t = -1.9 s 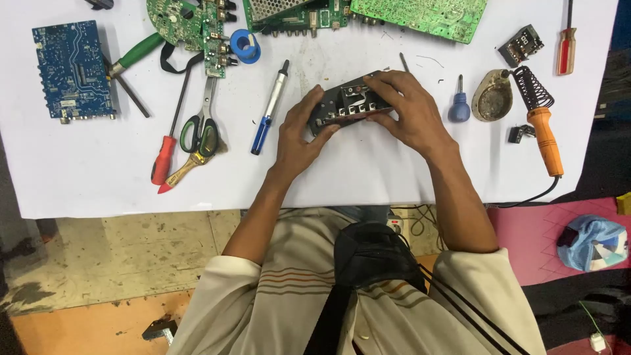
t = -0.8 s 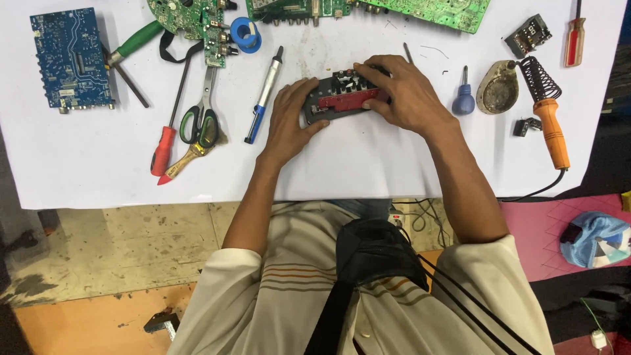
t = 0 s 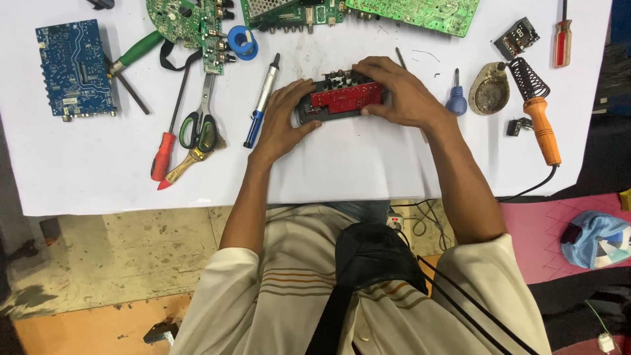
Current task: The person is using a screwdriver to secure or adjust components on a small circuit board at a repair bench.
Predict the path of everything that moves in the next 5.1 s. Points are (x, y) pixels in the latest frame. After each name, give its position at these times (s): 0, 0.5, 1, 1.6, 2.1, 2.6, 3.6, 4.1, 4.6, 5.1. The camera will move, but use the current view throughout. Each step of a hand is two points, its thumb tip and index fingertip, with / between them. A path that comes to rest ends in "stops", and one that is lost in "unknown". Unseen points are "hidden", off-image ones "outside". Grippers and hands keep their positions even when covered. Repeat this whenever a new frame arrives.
red circuit board unit with black panel: (342, 96) (343, 95) (343, 96) (343, 97) (342, 98) (343, 96) (348, 94) (360, 87) (369, 89) (369, 90)
long yellow-handled screwdriver: (401, 59) (401, 59) (401, 59) (401, 59) (401, 59) (401, 59) (448, 101) (438, 103) stops
left hand: (320, 123)/(315, 84) (320, 113)/(311, 85) (324, 112)/(312, 85) (330, 115)/(316, 91) (328, 114)/(316, 88) (327, 116)/(316, 87) (348, 108)/(332, 75) (363, 88)/(356, 67) (368, 82)/(368, 67) (369, 82)/(366, 69)
right hand: (363, 111)/(352, 67) (360, 113)/(365, 65) (356, 111)/(373, 64) (354, 113)/(372, 65) (354, 110)/(376, 64) (389, 105)/(394, 90) (492, 128)/(500, 117) (477, 131)/(482, 124) (483, 132)/(489, 125) (477, 133)/(484, 127)

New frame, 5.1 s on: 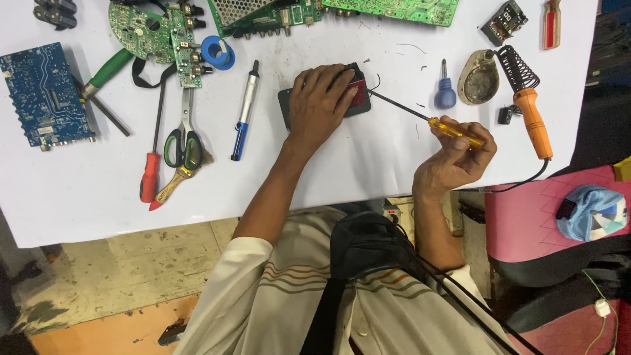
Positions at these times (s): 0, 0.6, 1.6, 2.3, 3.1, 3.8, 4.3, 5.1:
long yellow-handled screwdriver: (425, 118) (423, 119) (400, 133) (397, 134) (400, 127) (398, 128) (396, 128) (407, 122)
right hand: (466, 137)/(473, 128) (462, 138)/(470, 130) (418, 164)/(441, 159) (407, 166)/(430, 153) (415, 152)/(442, 144) (412, 154)/(434, 148) (408, 153)/(428, 149) (433, 143)/(444, 121)

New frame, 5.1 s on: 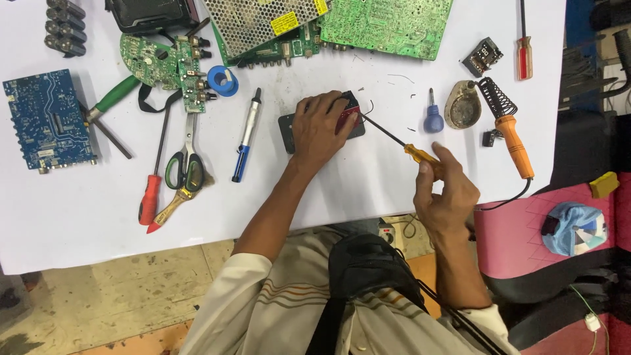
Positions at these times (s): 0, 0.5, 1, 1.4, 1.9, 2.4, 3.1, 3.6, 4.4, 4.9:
right hand: (426, 163)/(435, 143) (426, 149)/(413, 163) (419, 163)/(425, 156) (414, 160)/(426, 157) (414, 153)/(423, 157) (408, 152)/(418, 140) (414, 150)/(403, 149) (416, 157)/(408, 139) (414, 159)/(414, 140) (414, 150)/(412, 143)

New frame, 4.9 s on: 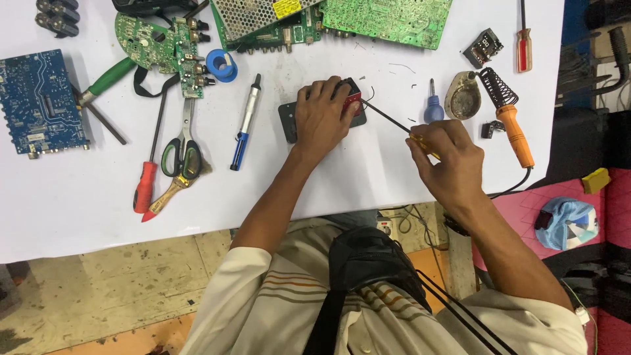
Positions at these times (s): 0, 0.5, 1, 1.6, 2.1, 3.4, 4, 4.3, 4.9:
red circuit board unit with black panel: (351, 104) (350, 103) (349, 104) (341, 105) (325, 110) stops
long yellow-handled screwdriver: (406, 131) (410, 124) (407, 126) (403, 129) (407, 135) (359, 146) (353, 151) (354, 149) (347, 148)
left hand: (358, 101)/(348, 88) (357, 101)/(347, 89) (356, 101)/(346, 89) (340, 110)/(344, 70) (311, 123)/(309, 92) (308, 120)/(304, 112) (312, 118)/(305, 112) stops
right hand: (414, 138)/(413, 131) (422, 136)/(449, 130) (427, 143)/(476, 127) (421, 148)/(459, 137) (431, 154)/(476, 140) (381, 164)/(406, 152) (364, 166)/(367, 154) (366, 162)/(357, 165) (358, 166)/(358, 153)

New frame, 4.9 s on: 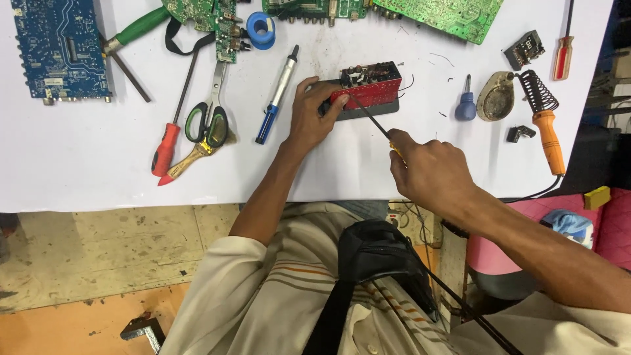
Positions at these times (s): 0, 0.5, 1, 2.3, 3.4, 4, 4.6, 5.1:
long yellow-handled screwdriver: (387, 136) (385, 134) (388, 141) (387, 133) (380, 144) (382, 143) (381, 145) (401, 151)
right hand: (397, 156)/(396, 143) (404, 159)/(396, 140) (399, 166)/(400, 151) (401, 161)/(414, 157) (388, 188)/(395, 183) (387, 180)/(397, 181) (384, 169)/(399, 175) (418, 174)/(450, 166)

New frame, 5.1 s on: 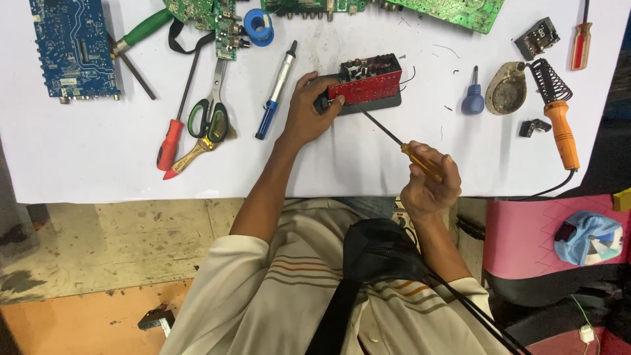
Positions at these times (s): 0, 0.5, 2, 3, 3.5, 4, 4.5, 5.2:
long yellow-handled screwdriver: (399, 143) (390, 146) (393, 143) (447, 130) (460, 121) (448, 97) (464, 85) (464, 85)
left hand: (344, 97)/(341, 88) (333, 89)/(343, 89) (345, 106)/(341, 85) (371, 100)/(357, 65) (365, 98)/(343, 60) (346, 91)/(336, 74) (346, 85)/(341, 81) (348, 83)/(342, 76)
right hand: (418, 167)/(449, 157) (403, 167)/(424, 159) (407, 165)/(425, 162) (463, 152)/(493, 149) (485, 141)/(517, 136) (426, 130)/(436, 122) (466, 302)/(430, 312) (468, 317)/(444, 327)

